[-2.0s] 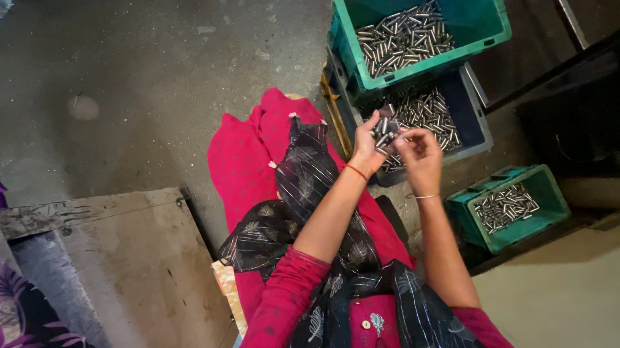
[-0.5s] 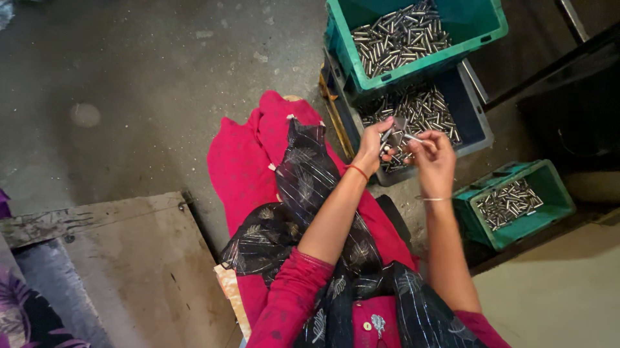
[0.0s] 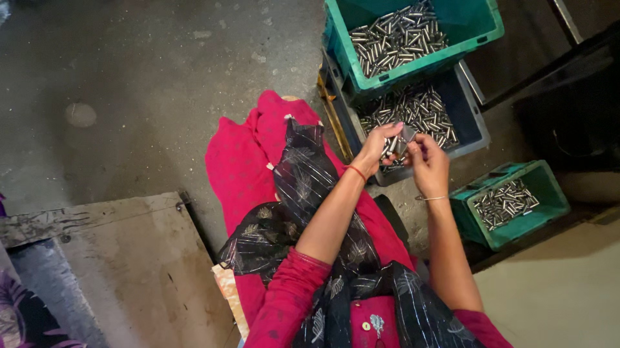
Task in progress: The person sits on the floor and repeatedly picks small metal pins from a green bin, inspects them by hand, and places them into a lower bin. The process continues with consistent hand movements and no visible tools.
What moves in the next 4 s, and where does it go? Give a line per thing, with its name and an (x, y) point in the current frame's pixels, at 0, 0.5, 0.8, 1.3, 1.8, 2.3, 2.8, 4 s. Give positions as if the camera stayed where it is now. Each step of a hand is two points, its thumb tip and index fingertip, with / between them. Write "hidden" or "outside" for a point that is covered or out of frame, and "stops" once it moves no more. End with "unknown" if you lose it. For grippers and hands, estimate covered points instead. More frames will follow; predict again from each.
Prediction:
flat slotted metal gauge plate: (406, 137) (392, 118) (398, 125) (401, 138) (399, 140) (404, 140) (385, 116) (399, 136)
handful of metal pins: (390, 147) (386, 137) (385, 146) (388, 150) (384, 151) (389, 151) (379, 139) (384, 146)
small metal pin: hidden hidden (388, 141) (407, 142) (405, 146) (408, 145) hidden hidden
left hand: (400, 123)/(403, 136) (389, 116)/(390, 123) (389, 117)/(392, 129) (397, 121)/(403, 137) (397, 123)/(401, 137) (399, 124)/(400, 143) (375, 114)/(380, 126) (392, 120)/(398, 134)
right hand: (411, 146)/(410, 142) (386, 151)/(398, 131) (396, 147)/(397, 139) (411, 146)/(410, 140) (408, 145)/(408, 143) (414, 147)/(412, 152) (426, 141)/(434, 132) (409, 138)/(406, 137)

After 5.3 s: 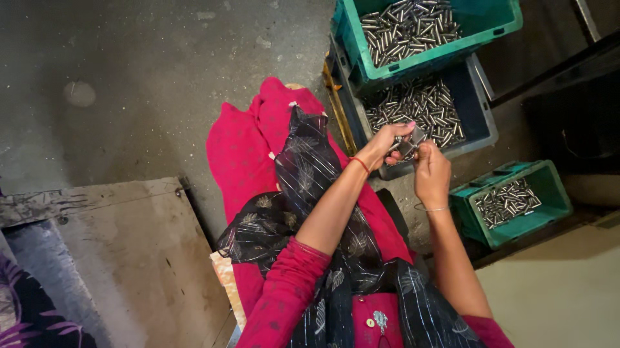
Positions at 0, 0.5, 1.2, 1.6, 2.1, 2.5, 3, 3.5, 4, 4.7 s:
flat slotted metal gauge plate: (413, 141) (390, 127) (392, 120) (406, 136) (394, 113) (395, 114) (399, 126) (400, 127) (398, 122) (410, 136)
handful of metal pins: (397, 146) (383, 137) (384, 136) (392, 140) (385, 127) (386, 129) (388, 132) (389, 136) (387, 131) (396, 144)
small metal pin: (417, 145) (526, 176) hidden hidden hidden hidden hidden hidden hidden hidden
small metal pin: hidden hidden (421, 141) (412, 139) (435, 142) hidden hidden hidden hidden hidden
small metal pin: hidden hidden hidden hidden hidden (393, 142) (411, 135) (419, 143) hidden hidden
left hand: (411, 122)/(405, 138) (382, 112)/(386, 125) (380, 110)/(392, 124) (402, 117)/(400, 136) (386, 101)/(392, 115) (382, 102)/(391, 114) (391, 107)/(396, 123) (395, 108)/(397, 126) (390, 109)/(395, 122) (407, 117)/(407, 134)
right hand: (424, 141)/(418, 154) (527, 179)/(533, 179) (412, 143)/(413, 136) (415, 146)/(419, 137) (431, 150)/(441, 137) (392, 148)/(401, 143) (416, 142)/(422, 138) (421, 146)/(419, 140) (388, 149)/(394, 134) (416, 142)/(417, 136)

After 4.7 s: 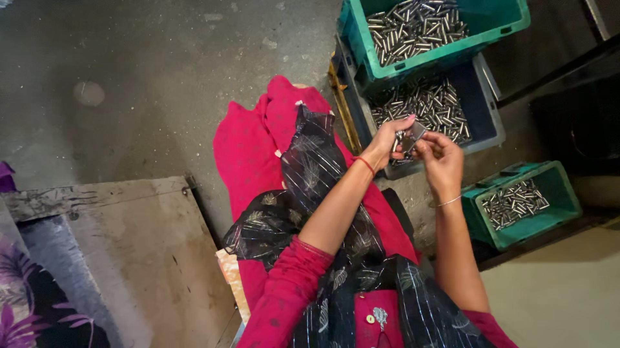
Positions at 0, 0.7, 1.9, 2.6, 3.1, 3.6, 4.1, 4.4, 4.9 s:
flat slotted metal gauge plate: (413, 135) (399, 120) (405, 134) (413, 142) (394, 120) (398, 122) (402, 134) (405, 138) (400, 119)
handful of metal pins: (398, 143) (389, 132) (393, 140) (398, 148) (388, 136) (388, 136) (391, 141) (393, 144) (391, 138)
small metal pin: hidden (393, 139) (412, 140) hidden hidden hidden hidden hidden hidden
small metal pin: hidden hidden hidden hidden hidden (396, 139) (411, 140) (414, 140) hidden
left hand: (409, 116)/(409, 133) (390, 108)/(408, 122) (402, 113)/(404, 127) (410, 124)/(406, 144) (385, 109)/(390, 123) (386, 109)/(394, 122) (399, 114)/(396, 131) (404, 117)/(406, 135) (389, 109)/(402, 116)
right hand: (419, 141)/(419, 135) (391, 145)/(400, 138) (416, 140)/(416, 135) (402, 153)/(404, 145) (406, 151)/(422, 139) (400, 143)/(403, 138) (416, 143)/(413, 137) (411, 145)/(412, 138) (414, 149)/(426, 135)

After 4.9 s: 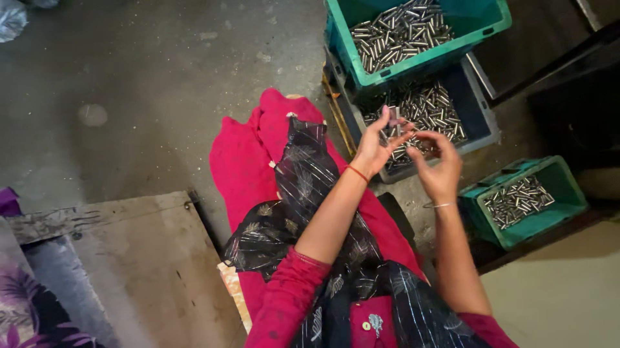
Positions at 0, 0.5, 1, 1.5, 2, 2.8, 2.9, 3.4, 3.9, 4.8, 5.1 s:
flat slotted metal gauge plate: (393, 119) (392, 128) (401, 129) (412, 144) (401, 132) (399, 118) (388, 124) (402, 133) (406, 113) (400, 125) (403, 125)
small metal pin: hidden hidden hidden hidden hidden (391, 137) (412, 140) (408, 136) (477, 147) hidden hidden
left hand: (382, 110)/(395, 116) (385, 116)/(397, 119) (390, 115)/(402, 122) (408, 123)/(411, 138) (391, 115)/(397, 131) (380, 108)/(395, 122) (377, 105)/(388, 118) (399, 111)/(404, 127) (396, 99)/(402, 116) (395, 108)/(402, 116) (402, 108)/(407, 116)
right hand: (407, 149)/(418, 134) (398, 150)/(401, 140) (421, 138)/(421, 126) (410, 147)/(412, 141) (415, 140)/(416, 133) (396, 143)/(400, 136) (413, 144)/(417, 136) (415, 140)/(412, 134) (478, 147)/(476, 141) (419, 128)/(418, 121) (419, 131)/(418, 124)

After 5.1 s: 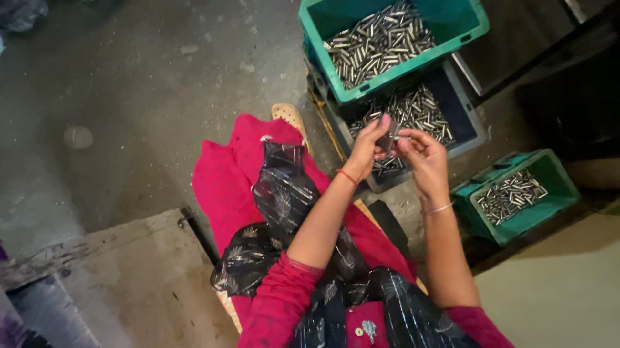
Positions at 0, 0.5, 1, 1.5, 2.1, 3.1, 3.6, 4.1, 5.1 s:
flat slotted metal gauge plate: (387, 135) (371, 117) (386, 130) (389, 137) (392, 141) (379, 134) (393, 134) (411, 128) (420, 140)
small metal pin: (398, 137) (415, 142) hidden hidden hidden hidden hidden hidden hidden
small metal pin: hidden hidden hidden (398, 142) (401, 142) (423, 147) hidden hidden hidden
left hand: (384, 119)/(391, 127) (363, 109)/(374, 116) (375, 119)/(399, 121) (381, 121)/(395, 130) (387, 125)/(395, 134) (372, 120)/(376, 136) (385, 122)/(391, 131) (404, 117)/(406, 127) (415, 132)/(415, 136)
right hand: (403, 142)/(402, 134) (411, 144)/(409, 137) (380, 152)/(388, 144) (404, 147)/(403, 137) (406, 145)/(404, 140) (410, 149)/(425, 153) (382, 53)/(412, 29) (343, 68)/(341, 53) (347, 71)/(332, 61)

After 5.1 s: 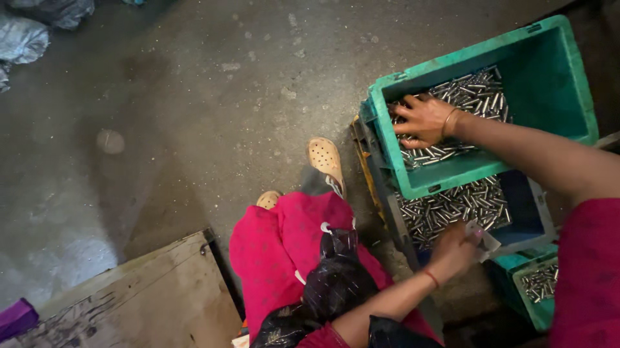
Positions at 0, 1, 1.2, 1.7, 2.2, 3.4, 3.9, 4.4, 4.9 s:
flat slotted metal gauge plate: (481, 241) (473, 236) (477, 240) (440, 221) (468, 236) hidden (446, 248) (447, 259) (453, 270)
handful of metal pins: hidden (462, 126) (474, 125) (488, 225) (457, 279) hidden (431, 256) (429, 266) (435, 274)
small metal pin: hidden hidden hidden hidden hidden hidden (489, 283) (476, 280) (461, 278)
left hand: (478, 232)/(475, 232) (472, 225)/(464, 228) (479, 225)/(468, 228) (436, 215)/(445, 216) (443, 227)/(458, 238) (429, 228)/(442, 236) (432, 232)/(440, 245) (436, 241)/(442, 254) (447, 249)/(449, 266)
right hand: (405, 143)/(389, 127) (463, 107)/(449, 116) (479, 93)/(463, 118) (514, 210)/(506, 214) (496, 313)/(465, 293) (439, 284)/(434, 275) (481, 287)/(487, 266) (480, 287)/(477, 272) (468, 286)/(467, 274)

